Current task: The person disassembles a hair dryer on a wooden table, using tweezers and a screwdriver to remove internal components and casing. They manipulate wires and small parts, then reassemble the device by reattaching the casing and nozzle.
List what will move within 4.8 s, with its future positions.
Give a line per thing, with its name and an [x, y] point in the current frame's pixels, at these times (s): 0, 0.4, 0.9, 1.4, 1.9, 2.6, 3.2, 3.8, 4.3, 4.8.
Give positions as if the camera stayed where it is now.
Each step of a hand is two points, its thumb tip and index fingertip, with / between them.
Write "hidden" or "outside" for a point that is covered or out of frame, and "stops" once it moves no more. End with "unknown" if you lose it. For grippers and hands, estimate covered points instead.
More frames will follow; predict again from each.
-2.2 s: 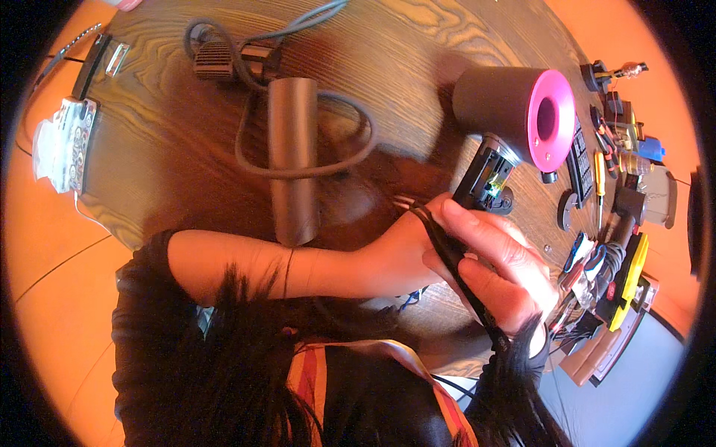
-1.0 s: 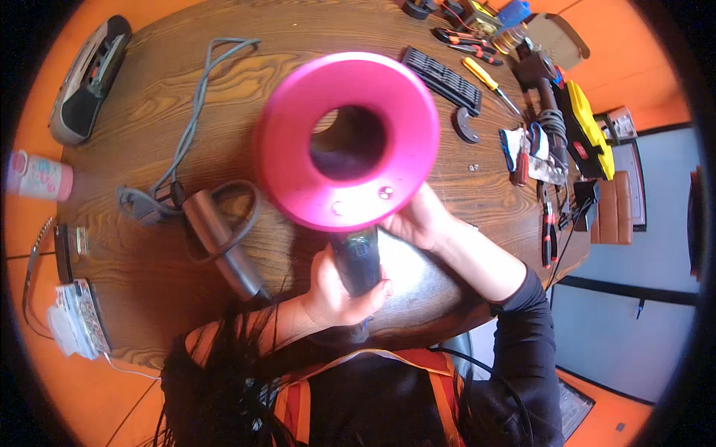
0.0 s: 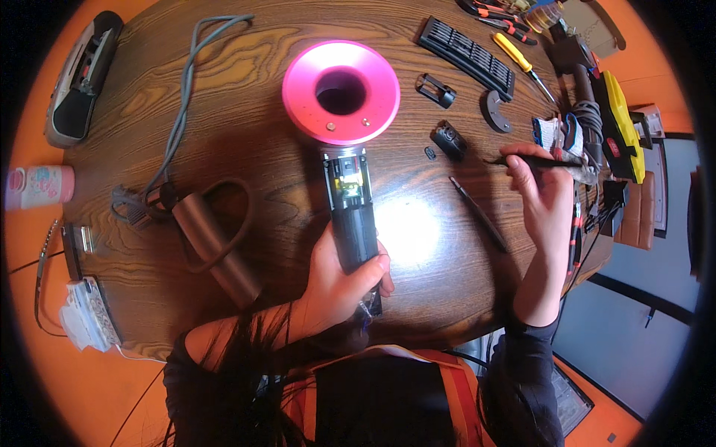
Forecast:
grey and pink hair dryer: [345, 145] [340, 145] [338, 142] [344, 142] [351, 141] [379, 154] [377, 156] [381, 160] [392, 167] [379, 160]
black tweezers: [537, 162] [489, 178] [486, 166] stops
grey precision screwdriver: [479, 215] [479, 215] [479, 215] [479, 215] [476, 214] [468, 221] [464, 212] [463, 211] [471, 211] [469, 219]
left hand: [383, 261]/[373, 231] [383, 261]/[372, 231] [382, 261]/[369, 228] [385, 260]/[373, 228] [389, 260]/[379, 226] [395, 274]/[371, 235] [389, 277]/[349, 228] [385, 290]/[335, 237] [370, 282]/[350, 232] [391, 284]/[375, 240]
right hand: [508, 158]/[509, 157] [501, 186]/[514, 192] unknown

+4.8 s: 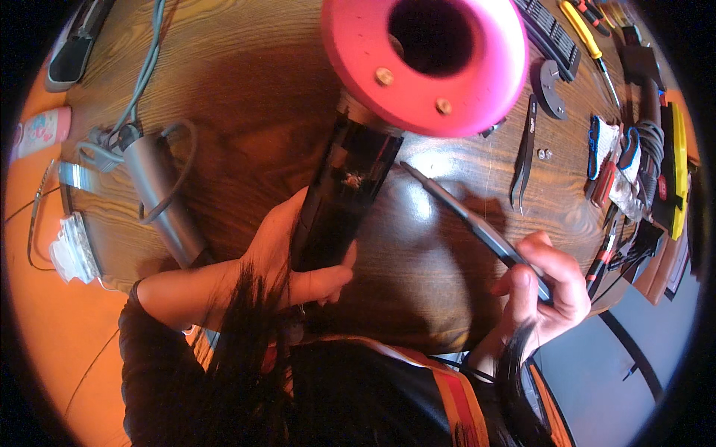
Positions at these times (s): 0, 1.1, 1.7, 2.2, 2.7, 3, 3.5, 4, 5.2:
grey and pink hair dryer: [375, 112] [428, 140] [430, 141] [437, 148] [432, 142] [430, 141] [430, 141] [429, 140] [433, 144]
grey precision screwdriver: [479, 227] [561, 314] [537, 292] [520, 317] [534, 328] [528, 325] [536, 312] [527, 318] [520, 324]
left hand: [350, 281]/[352, 214] [359, 289]/[370, 239] [362, 292]/[369, 240] [363, 292]/[375, 231] [365, 292]/[371, 238] [364, 290]/[369, 240] [365, 290]/[371, 237] [364, 289]/[372, 233] [364, 291]/[377, 228]

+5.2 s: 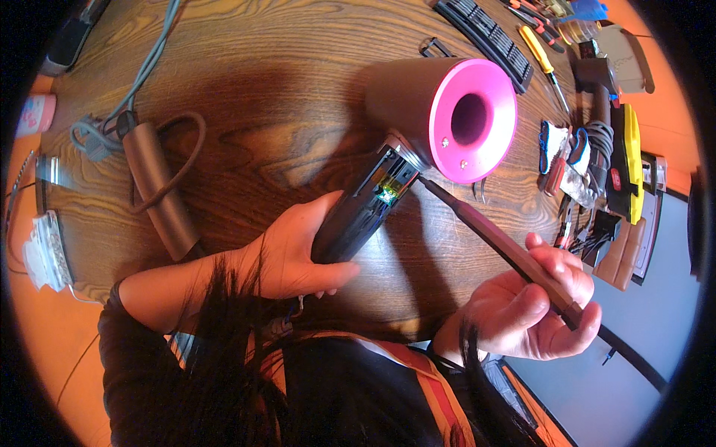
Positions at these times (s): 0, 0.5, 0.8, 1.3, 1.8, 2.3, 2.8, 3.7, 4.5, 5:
right hand: [523, 305]/[614, 301] [532, 309]/[605, 309] [534, 304]/[609, 297] [506, 333]/[593, 358] [543, 294]/[606, 329] [529, 301]/[608, 331] [523, 322]/[610, 350] [523, 286]/[615, 348] [535, 295]/[627, 329] [523, 292]/[618, 323]

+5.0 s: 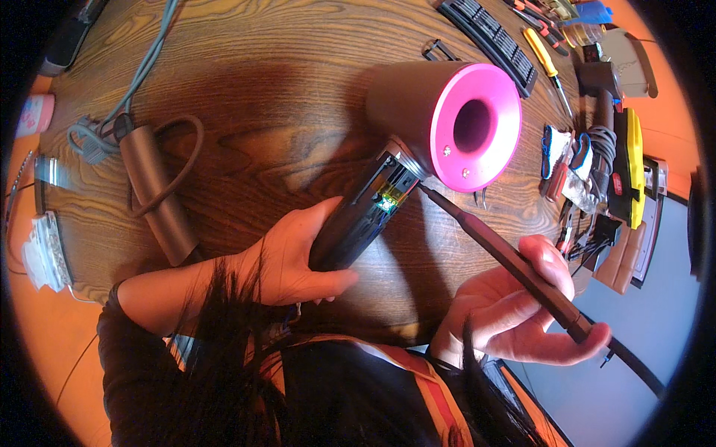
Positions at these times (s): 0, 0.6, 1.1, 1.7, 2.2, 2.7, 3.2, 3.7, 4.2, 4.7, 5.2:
grey and pink hair dryer: [411, 152] [412, 152] [412, 152] [411, 152] [408, 151] [409, 152] [408, 152] [402, 145] [396, 138] [377, 110] [381, 110]
grey precision screwdriver: [509, 258] [506, 262] [506, 261] [516, 262] [508, 254] [499, 267] [503, 263] [505, 258] [528, 215] [483, 203] [475, 204]
right hand: [523, 305]/[615, 338] [537, 324]/[604, 362] [528, 317]/[600, 354] [536, 313]/[600, 367] [534, 309]/[601, 333] [511, 337]/[598, 366] [524, 316]/[601, 364] [533, 339]/[595, 341] [569, 250]/[612, 245] [549, 216]/[579, 201] [532, 221]/[568, 208]

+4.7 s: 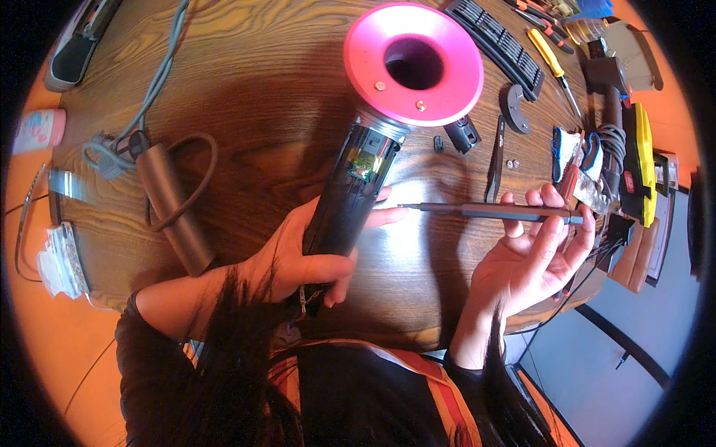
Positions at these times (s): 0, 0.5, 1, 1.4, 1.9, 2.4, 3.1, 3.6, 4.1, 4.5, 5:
grey and pink hair dryer: [385, 123] [389, 122] [392, 125] [396, 129] [420, 161] [424, 165] [419, 163] [406, 169] [378, 143] [384, 155] [379, 148]
grey precision screwdriver: [492, 211] [484, 212] [481, 215] [505, 213] [504, 267] [496, 259] [486, 268] [498, 265] [453, 231] [441, 226] [442, 220]
left hand: [352, 271]/[380, 198] [357, 273]/[373, 198] [355, 273]/[382, 203] [360, 272]/[379, 208] [373, 285]/[369, 230] [371, 289]/[369, 226] [370, 289]/[367, 227] [367, 277]/[362, 225] [338, 240]/[320, 175] [333, 249]/[322, 190] [333, 244]/[322, 185]
right hand: [557, 222]/[588, 205] [540, 228]/[577, 213] [547, 212]/[574, 186] [573, 234]/[594, 204] [553, 340]/[599, 350] [535, 339]/[586, 349] [523, 362]/[565, 365] [521, 325]/[570, 321] [469, 246]/[470, 233] [461, 235]/[444, 228] [449, 238]/[452, 212]

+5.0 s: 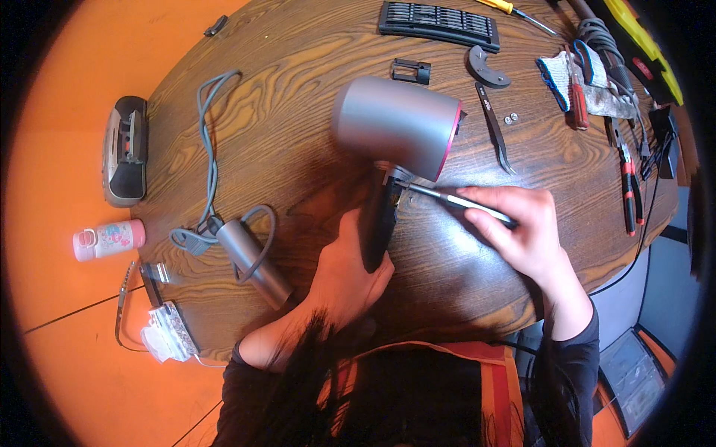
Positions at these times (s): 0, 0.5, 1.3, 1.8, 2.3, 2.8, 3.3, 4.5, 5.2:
grey and pink hair dryer: [392, 165] [388, 165] [392, 167] [394, 168] [390, 168] [400, 170] [407, 173] stops
grey precision screwdriver: [456, 201] [452, 203] [454, 204] [459, 215] [454, 207] [455, 210] [459, 217] [460, 217] [463, 212]
right hand: [470, 213]/[462, 190] [465, 219]/[456, 191] [463, 218]/[450, 191] [479, 199]/[451, 220] [466, 222]/[462, 194] [472, 213]/[465, 230] [471, 221]/[471, 246] [466, 226]/[459, 222] [466, 224]/[467, 202]

